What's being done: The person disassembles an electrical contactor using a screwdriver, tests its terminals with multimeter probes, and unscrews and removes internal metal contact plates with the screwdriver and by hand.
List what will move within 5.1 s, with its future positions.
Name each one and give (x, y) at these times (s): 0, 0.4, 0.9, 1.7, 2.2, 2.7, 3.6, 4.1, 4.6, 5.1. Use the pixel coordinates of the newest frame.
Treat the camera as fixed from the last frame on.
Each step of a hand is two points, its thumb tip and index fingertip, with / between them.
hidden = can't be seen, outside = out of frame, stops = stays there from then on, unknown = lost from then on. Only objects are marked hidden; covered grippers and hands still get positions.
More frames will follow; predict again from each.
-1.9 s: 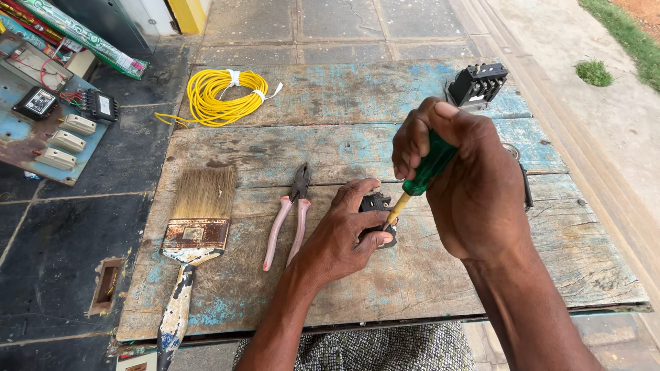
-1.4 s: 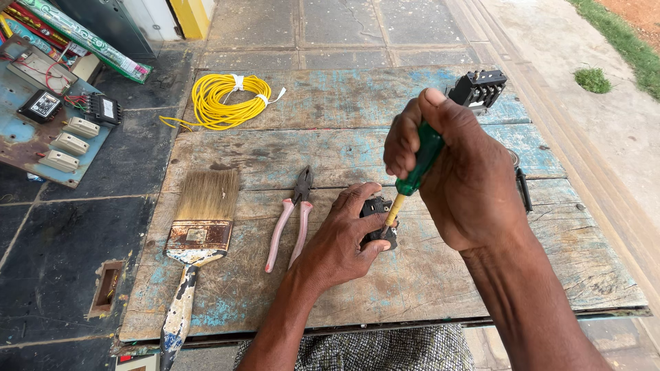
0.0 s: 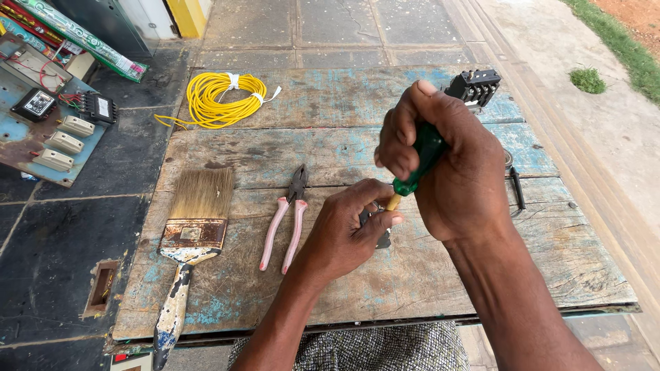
green-handled screwdriver: (408, 182) (398, 179) (405, 180) (406, 170) (413, 174) (419, 185) (419, 176) (397, 165) (401, 166) (401, 161)
left hand: (403, 216)/(397, 201) (402, 216)/(377, 210) (401, 215)/(388, 214) (399, 211)/(387, 212) (397, 214)/(388, 213) (409, 220)/(401, 207) (403, 216)/(404, 187) (391, 210)/(382, 202) (389, 214)/(387, 202) (386, 212)/(392, 187)
right hand: (431, 77)/(413, 141) (427, 98)/(393, 145) (453, 83)/(407, 151) (455, 93)/(409, 129) (467, 84)/(418, 130) (483, 68)/(433, 143) (463, 80)/(417, 166) (373, 199)/(386, 193) (378, 202)/(378, 179) (384, 196)/(378, 183)

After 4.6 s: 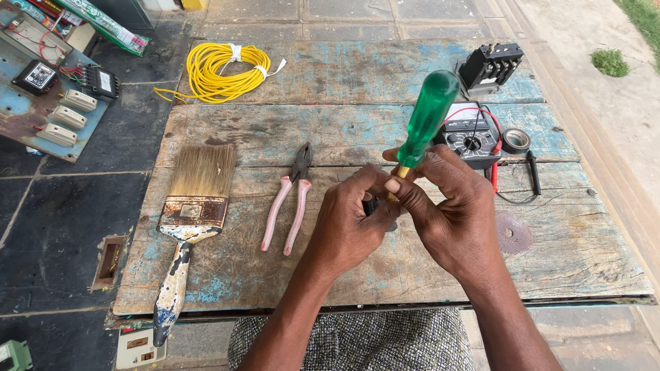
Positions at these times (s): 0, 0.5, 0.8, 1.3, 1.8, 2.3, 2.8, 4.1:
green-handled screwdriver: (415, 148) (415, 142) (420, 148) (422, 143) (430, 145) (436, 160) (394, 171) (433, 160)
left hand: (399, 200)/(397, 187) (397, 198)/(403, 171) (400, 203)/(396, 190) (399, 196)/(408, 186) (414, 213)/(408, 168) (374, 221)/(378, 213) (361, 221)/(373, 212) (356, 212)/(374, 173)
right hand: (388, 186)/(389, 162) (395, 180)/(389, 166) (395, 181)/(393, 162) (408, 179)/(398, 166) (417, 180)/(413, 141) (434, 190)/(427, 179) (387, 185)/(397, 172) (414, 168)/(430, 172)

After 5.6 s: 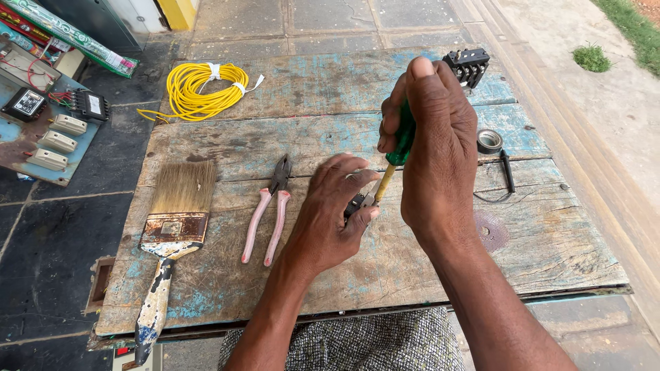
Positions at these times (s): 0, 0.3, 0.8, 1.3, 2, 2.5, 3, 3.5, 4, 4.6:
green-handled screwdriver: (398, 154) (393, 163) (415, 150) (410, 160) (406, 164) (403, 164) (400, 153) (397, 158) (401, 152) (396, 148)
left hand: (379, 209)/(374, 175) (368, 240)/(360, 191) (360, 249)/(360, 190) (399, 201)/(400, 179) (403, 197)/(409, 179) (404, 193)/(410, 182) (402, 192)/(385, 185) (401, 201)/(390, 183) (394, 204)/(390, 184) (390, 198)/(382, 191)
right hand: (426, 68)/(396, 111) (416, 67)/(396, 116) (439, 70)/(408, 145) (438, 56)/(396, 125) (447, 45)/(399, 107) (459, 43)/(395, 115) (376, 177)/(387, 168) (374, 189)/(382, 175) (385, 183)/(385, 167) (375, 187)/(380, 166)

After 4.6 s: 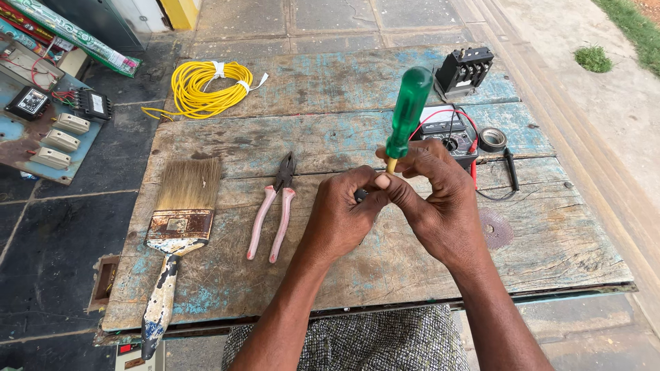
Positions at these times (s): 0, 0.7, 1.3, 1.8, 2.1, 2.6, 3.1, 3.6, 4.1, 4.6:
left hand: (393, 194)/(385, 188) (390, 190)/(397, 182) (394, 189)/(382, 185) (386, 189)/(375, 185) (394, 193)/(396, 187) (394, 196)/(391, 184) (398, 197)/(387, 191) (396, 196)/(388, 189) stops
right hand: (379, 183)/(383, 161) (393, 170)/(384, 163) (376, 180)/(387, 173) (376, 178)/(381, 159) (389, 170)/(383, 154) (378, 182)/(386, 164) (383, 177)/(387, 164) (385, 173)/(390, 166) (389, 172)/(388, 148) (398, 167)/(391, 147)

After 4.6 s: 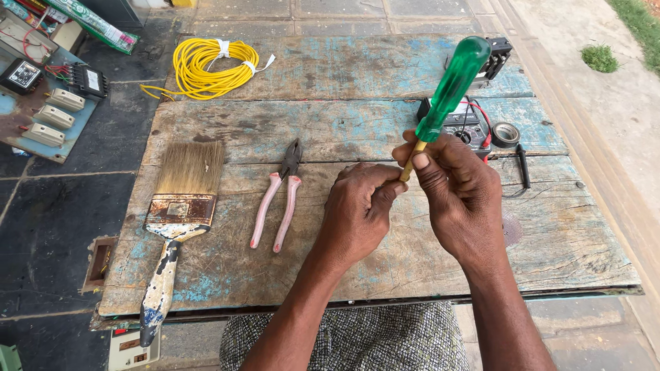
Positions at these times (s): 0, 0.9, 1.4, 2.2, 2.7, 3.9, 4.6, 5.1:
green-handled screwdriver: (430, 128) (415, 126) (410, 130) (413, 134) (424, 157) (386, 177) stops
black contactor with metal terminals: (375, 191) (373, 190) (374, 191) (374, 194) (368, 199) (359, 203) stops
left hand: (404, 182)/(403, 179) (406, 186)/(397, 180) (406, 183)/(394, 176) (401, 189)/(404, 155) (389, 222)/(348, 169) (339, 181)/(310, 135) (320, 184)/(320, 164) (339, 208)/(339, 180)
right hand: (417, 160)/(409, 139) (402, 161)/(404, 136) (386, 168)/(396, 144) (386, 178)/(388, 163) (425, 179)/(428, 175) (385, 212)/(388, 190) (386, 212)/(390, 191) (394, 214)/(392, 199)

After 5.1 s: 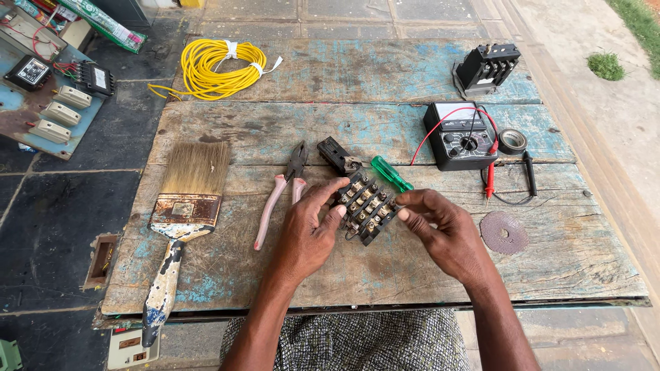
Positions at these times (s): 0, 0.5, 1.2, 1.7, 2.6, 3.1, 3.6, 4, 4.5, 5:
green-handled screwdriver: (399, 183) (411, 181) (445, 144) (441, 141) (394, 137) (404, 138) (410, 144) (415, 130) (412, 167) (418, 191)
black contactor with metal terminals: (365, 207) (366, 207) (361, 213) (355, 218) (361, 224) (361, 224) (363, 229) (362, 228) (365, 212) (382, 216)
left hand: (345, 208)/(346, 181) (375, 237)/(340, 176) (368, 248)/(350, 180) (370, 206)/(368, 171) (378, 186)/(389, 184) (386, 196)/(390, 188) (403, 190)/(384, 188) (393, 188)/(391, 181) (392, 240)/(356, 175) (380, 246)/(399, 187)
right hand: (400, 216)/(399, 201) (420, 191)/(424, 198) (460, 136)/(440, 149) (515, 76)/(438, 122) (432, 70)/(391, 119) (455, 70)/(408, 152) (430, 105)/(399, 131) (388, 123)/(386, 132) (394, 172)/(406, 174) (482, 182)/(501, 183)

